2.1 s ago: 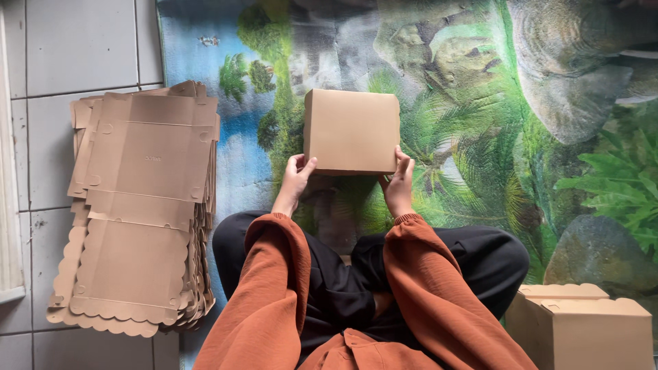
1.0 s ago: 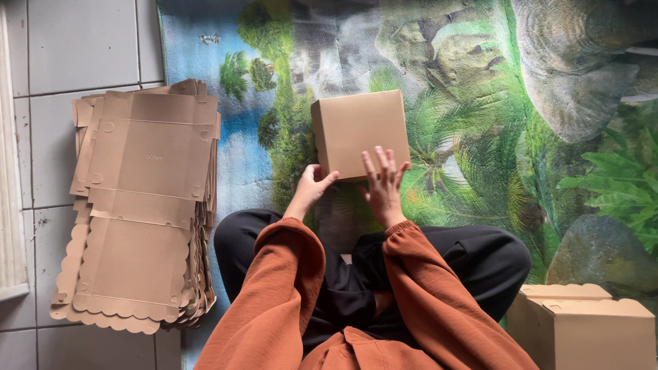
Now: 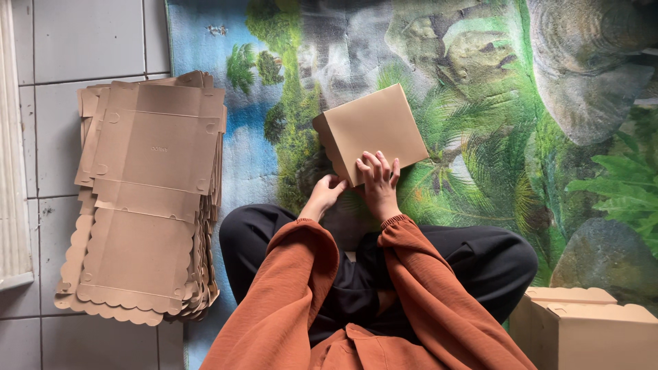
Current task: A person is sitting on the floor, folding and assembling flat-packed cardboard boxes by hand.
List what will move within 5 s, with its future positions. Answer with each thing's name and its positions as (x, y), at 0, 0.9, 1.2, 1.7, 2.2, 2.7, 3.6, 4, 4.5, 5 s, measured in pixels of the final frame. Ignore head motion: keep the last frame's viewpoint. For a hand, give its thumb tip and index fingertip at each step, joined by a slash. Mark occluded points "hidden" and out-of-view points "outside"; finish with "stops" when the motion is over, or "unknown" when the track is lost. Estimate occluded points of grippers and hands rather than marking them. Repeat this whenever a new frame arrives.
assembled brown cardboard box: (372, 134) (373, 135) (371, 135) (372, 140) (377, 137) (378, 167) (369, 215) (373, 213) (374, 205) (379, 190)
left hand: (350, 182)/(342, 179) (348, 174)/(341, 162) (361, 182)/(334, 157) (336, 183)/(330, 163) (345, 172)/(333, 153) (356, 222)/(330, 170) (345, 229)/(367, 198) (344, 230)/(285, 177) (351, 231)/(336, 179) (341, 208)/(330, 186)
right hand: (360, 182)/(359, 161) (413, 159)/(425, 146) (406, 166)/(423, 147) (407, 183)/(409, 157) (401, 181)/(435, 148) (423, 206)/(449, 160) (407, 257)/(412, 223) (416, 248)/(446, 205) (409, 241)/(462, 180) (376, 304)/(409, 217)

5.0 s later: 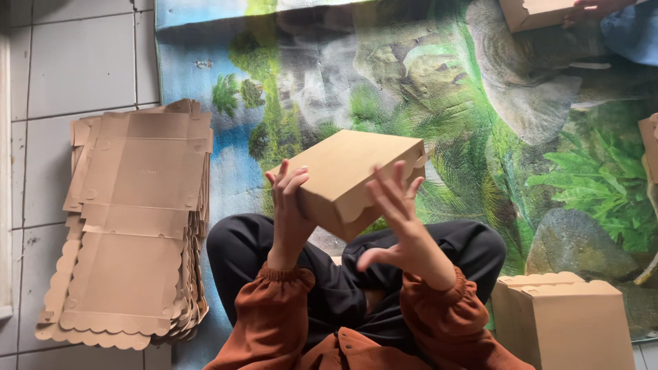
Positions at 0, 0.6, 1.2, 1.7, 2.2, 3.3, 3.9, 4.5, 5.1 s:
assembled brown cardboard box: (350, 177) (383, 131) (329, 171) (332, 187) (325, 183) (365, 160) (583, 258) (618, 357) (606, 355)
left hand: (318, 197)/(307, 174) (344, 216)/(306, 181) (293, 184)/(300, 184) (300, 193)/(293, 189) (300, 190)/(295, 179) (291, 187)/(296, 183) (296, 192)/(300, 186) (321, 207)/(324, 200) (331, 222)/(336, 219)
right hand: (352, 268)/(370, 184) (396, 188)/(434, 161) (437, 200)/(419, 167) (375, 213)/(379, 176) (368, 179)/(377, 147) (426, 196)/(410, 194) (599, 341)/(586, 339) outside outside

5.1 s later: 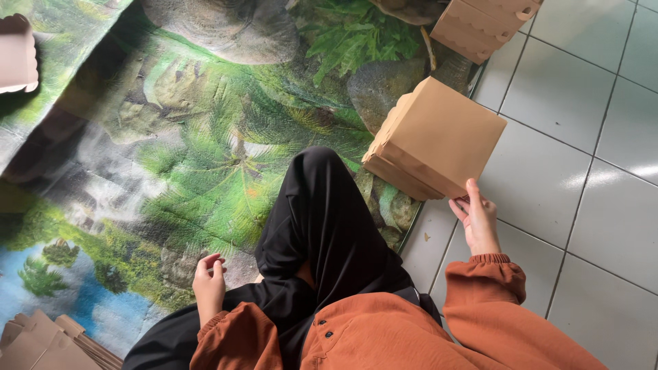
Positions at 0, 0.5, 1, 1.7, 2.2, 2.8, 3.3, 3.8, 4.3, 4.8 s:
assembled brown cardboard box: (439, 136) (435, 136) (435, 136) (365, 150) stops
flat scalloped cardboard box blank: (41, 349) (41, 349) (41, 349) (41, 349) (41, 349) (41, 349) (41, 349) (41, 349) outside outside
left hand: (217, 263)/(220, 256) (216, 263)/(220, 257) (216, 263)/(221, 257) (223, 267)/(225, 260) (201, 278)/(195, 269) outside outside outside outside outside
right hand: (470, 182)/(465, 186) (462, 183)/(456, 187) (466, 180)/(465, 193) (360, 188)/(355, 175) (243, 258)/(224, 249) (245, 254)/(221, 245) (237, 252)/(225, 240) stops

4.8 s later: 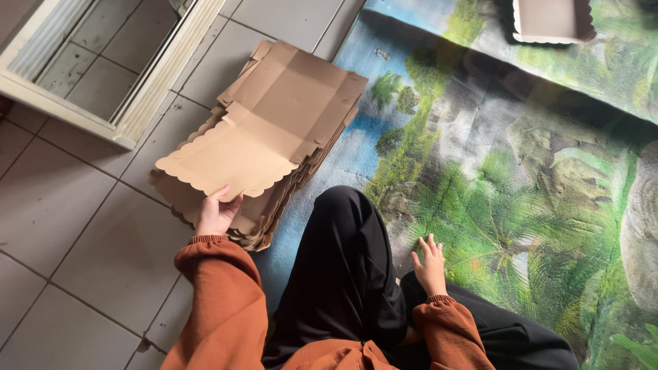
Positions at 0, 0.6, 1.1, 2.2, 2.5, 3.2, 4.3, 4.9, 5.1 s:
flat scalloped cardboard box blank: (267, 125) (339, 55) (452, 181) (473, 169) (476, 169) (473, 170) (488, 168) stops
left hand: (231, 183)/(229, 184) (405, 116)/(392, 107) (448, 270)/(441, 259) (400, 228)/(397, 221) (404, 236)/(401, 221) (399, 252)/(410, 234) (431, 218)/(431, 218) (428, 238)/(427, 230) (421, 249)/(425, 231)
right hand: (412, 254)/(419, 238) (449, 244)/(452, 234) (491, 254)/(492, 251) (489, 242)/(498, 238) (479, 271)/(490, 264) (465, 273)/(457, 251) (455, 251)/(465, 239) (447, 261)/(463, 247) (448, 254)/(457, 252)

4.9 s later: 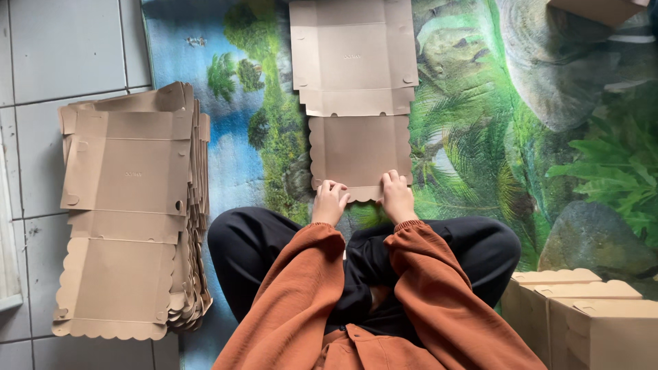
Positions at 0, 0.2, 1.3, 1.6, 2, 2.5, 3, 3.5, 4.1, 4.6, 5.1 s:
flat scalloped cardboard box blank: (356, 102) (354, 102) (353, 105) (354, 104) (355, 106) (352, 104) (352, 105) (353, 103) (357, 109) (356, 104) (346, 112)
left hand: (349, 198)/(344, 190) (350, 211)/(344, 193) (332, 188)/(316, 178) (360, 197)/(365, 184) (369, 209)/(364, 183) (367, 200)/(359, 179) (349, 199)/(337, 187) (346, 205)/(336, 185) (338, 205)/(340, 203) (371, 221)/(374, 201) (343, 184)/(332, 180)
right hand: (379, 205)/(384, 184) (376, 199)/(382, 192) (381, 182)/(393, 184) (381, 179)/(403, 175) (379, 190)/(373, 169) (373, 201)/(372, 178) (401, 202)/(399, 180) (391, 197)/(398, 179) (365, 186)/(379, 198) (389, 182)/(405, 175) (403, 184)/(426, 178)

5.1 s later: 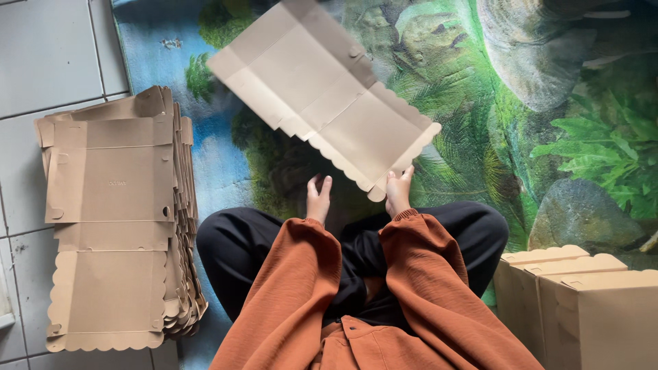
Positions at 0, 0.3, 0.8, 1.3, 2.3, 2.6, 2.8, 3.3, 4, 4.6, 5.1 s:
flat scalloped cardboard box blank: (329, 104) (303, 119) (302, 128) (300, 135) (304, 129) (304, 130) (304, 130) (303, 127) (332, 133) stops
left hand: (331, 176)/(320, 174) (321, 174)/(309, 178) (339, 193)/(337, 196) (344, 187)/(340, 186) (358, 177)/(353, 157) (357, 182)/(355, 160) (357, 183)/(353, 160) (338, 172)/(328, 157) (261, 147)/(270, 136) (329, 180)/(327, 167) (349, 186)/(355, 165)
right hand: (391, 173)/(414, 166) (381, 171)/(394, 156) (356, 192)/(354, 177) (361, 182)/(359, 184) (367, 157)/(380, 139) (359, 183)/(361, 157) (360, 184)/(365, 155) (386, 185)/(383, 155) (405, 169)/(418, 141) (361, 174)/(363, 170) (362, 155)/(371, 160)

